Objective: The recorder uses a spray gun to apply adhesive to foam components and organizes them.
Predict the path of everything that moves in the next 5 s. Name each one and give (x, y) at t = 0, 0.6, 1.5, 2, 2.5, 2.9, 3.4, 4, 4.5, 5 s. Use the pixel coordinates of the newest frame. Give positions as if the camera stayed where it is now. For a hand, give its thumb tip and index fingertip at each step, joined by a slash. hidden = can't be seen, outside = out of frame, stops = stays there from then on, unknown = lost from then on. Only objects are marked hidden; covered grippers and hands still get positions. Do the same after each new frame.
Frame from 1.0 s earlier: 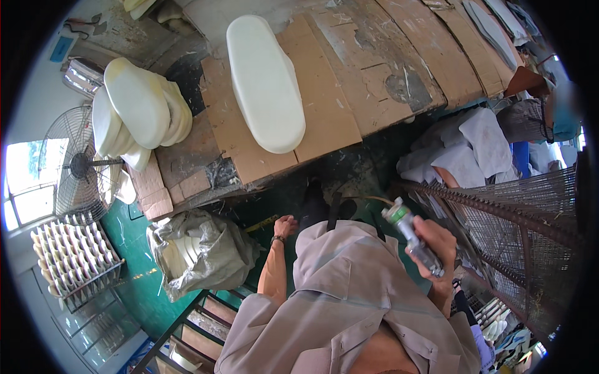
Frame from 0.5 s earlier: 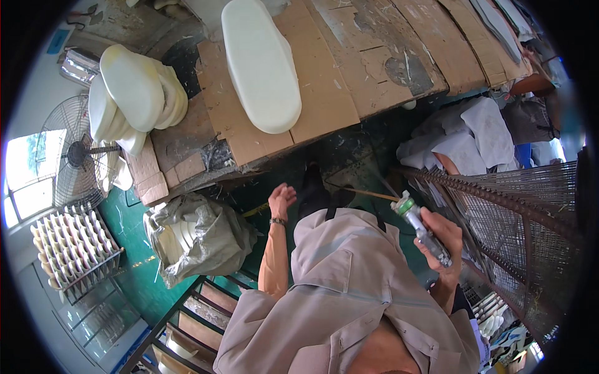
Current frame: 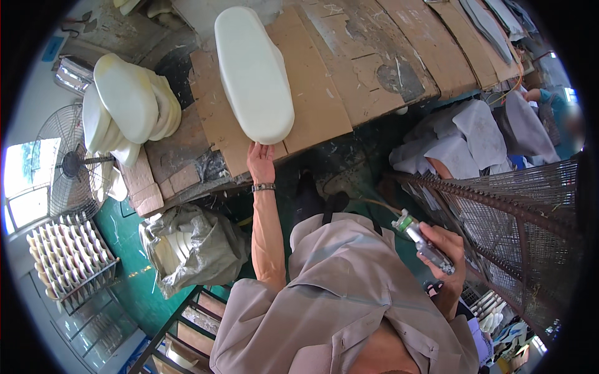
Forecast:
metal spray gun with green collar: (420, 241) (392, 174) (357, 140) (382, 163) (402, 205) (404, 226) (408, 230) (418, 210) (392, 150) (340, 112)
white oblong foam pad: (254, 76) (217, 8) outside outside stops
white oblong foam pad: hidden hidden (257, 68) (257, 68) (257, 68) (257, 68) (257, 68) (256, 69) (248, 45) outside
left hand: (257, 143)/(256, 138) (224, 112)/(216, 94) outside (260, 185)/(262, 192) (274, 215)/(275, 213) (275, 198)/(275, 196) (271, 178)/(270, 174) (262, 131)/(260, 126) (240, 111)/(235, 99) (127, 22)/(129, 15)
right hand: (421, 253)/(423, 224) (394, 189)/(397, 151) (366, 166)/(360, 116) (385, 174)/(390, 136) (397, 217)/(404, 184) (404, 233)/(410, 203) (407, 238)/(411, 208) (412, 221)/(421, 189) (389, 159)/(394, 123) (343, 129)/(343, 88)

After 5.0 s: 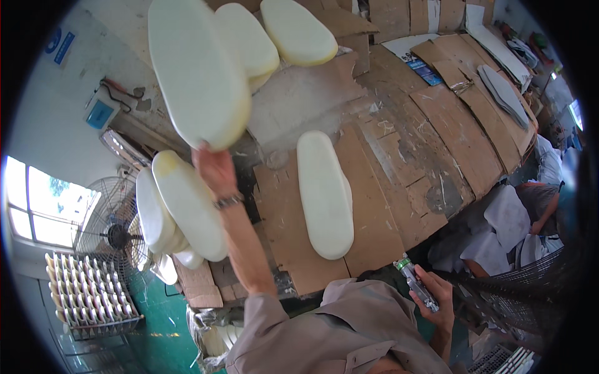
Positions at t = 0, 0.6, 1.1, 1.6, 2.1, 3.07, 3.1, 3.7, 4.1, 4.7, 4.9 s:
metal spray gun with green collar: (415, 283) (419, 277) (429, 329) (439, 349) (431, 361) (446, 331) (448, 331) (434, 300) (422, 276) (413, 227) (413, 193)
white oblong foam pad: (197, 67) (177, 77) stops
white oblong foam pad: (325, 194) (325, 194) (325, 194) (325, 194) (325, 194) (324, 196) (326, 195) (339, 162) (223, 26) (236, 18) (236, 18)
left hand: (200, 146)/(197, 130) (250, 196)/(255, 193) (318, 288)/(319, 286) (328, 313)/(328, 312) (332, 310)/(332, 308) (325, 250)/(321, 244) (325, 250)/(321, 243) (320, 252)/(316, 225) (229, 94)/(228, 77) (209, 76)/(212, 67) (263, 198)/(265, 189)
right hand: (414, 293)/(419, 266) (413, 296)/(421, 261) (431, 324)/(438, 304) (437, 343)/(442, 328) (437, 350)/(440, 335) (447, 333)/(456, 311) (448, 331)/(457, 309) (432, 301)/(438, 278) (419, 288)/(423, 262) (408, 248)/(411, 222) (407, 204)/(415, 182)

